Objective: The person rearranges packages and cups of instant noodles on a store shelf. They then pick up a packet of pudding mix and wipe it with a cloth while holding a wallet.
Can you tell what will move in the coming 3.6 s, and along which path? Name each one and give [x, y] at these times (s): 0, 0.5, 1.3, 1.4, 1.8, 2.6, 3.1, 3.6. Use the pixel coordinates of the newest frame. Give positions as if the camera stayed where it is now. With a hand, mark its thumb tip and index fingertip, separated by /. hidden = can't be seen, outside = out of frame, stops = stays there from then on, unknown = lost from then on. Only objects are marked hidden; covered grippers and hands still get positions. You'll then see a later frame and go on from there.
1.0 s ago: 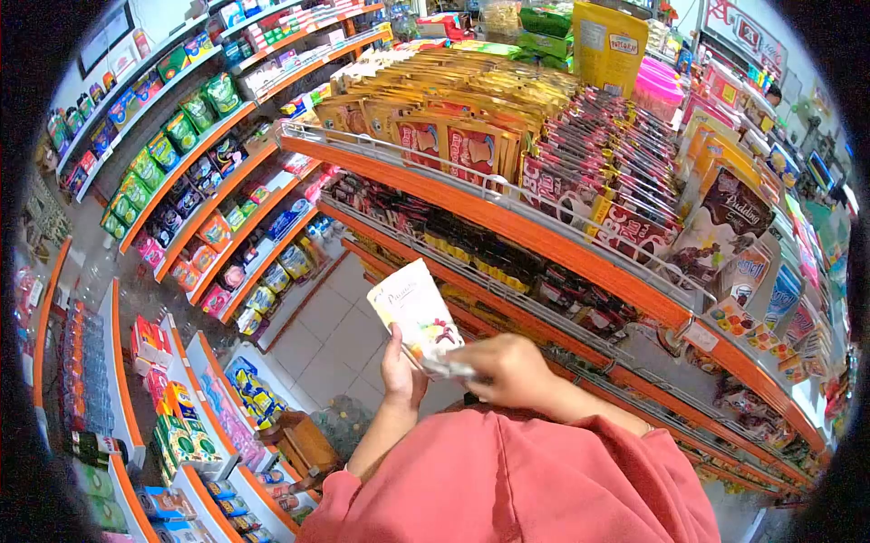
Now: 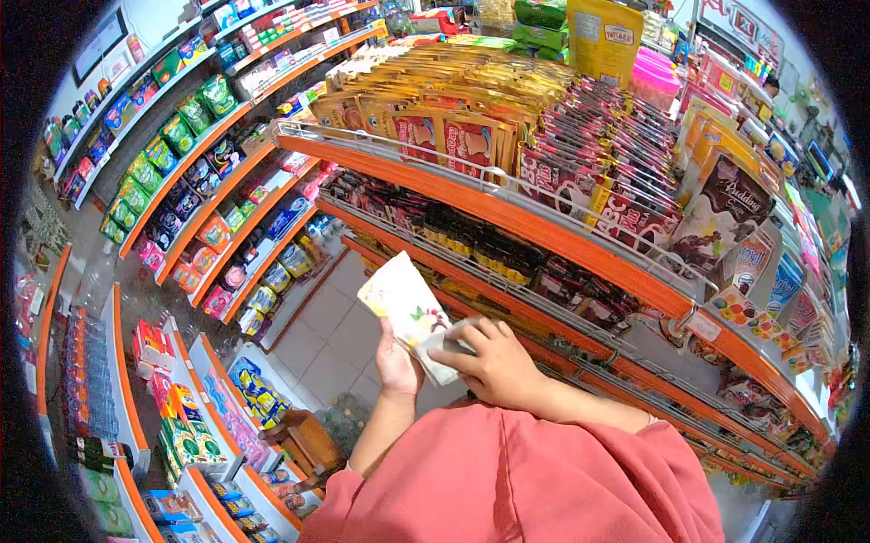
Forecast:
white pudding mix packet: [409, 312] [418, 312] [425, 311] [426, 310] [428, 310] [427, 313] [455, 322] [436, 320]
grey folded cloth: [449, 352] [449, 356] [455, 347] [456, 348] [470, 327] [487, 326] [501, 307] [460, 367]
left hand: [381, 319]/[408, 298] [389, 326]/[420, 303] [402, 332]/[433, 312] [401, 331]/[432, 310] [404, 329]/[427, 308] [420, 317]/[400, 308] [452, 335]/[453, 327] [409, 332]/[440, 319]
right hand: [469, 370]/[437, 350] [477, 370]/[448, 345] [487, 362]/[459, 338] [488, 361]/[459, 337] [491, 346]/[479, 317] [481, 344]/[480, 314] [490, 328]/[492, 301] [492, 371]/[464, 359]

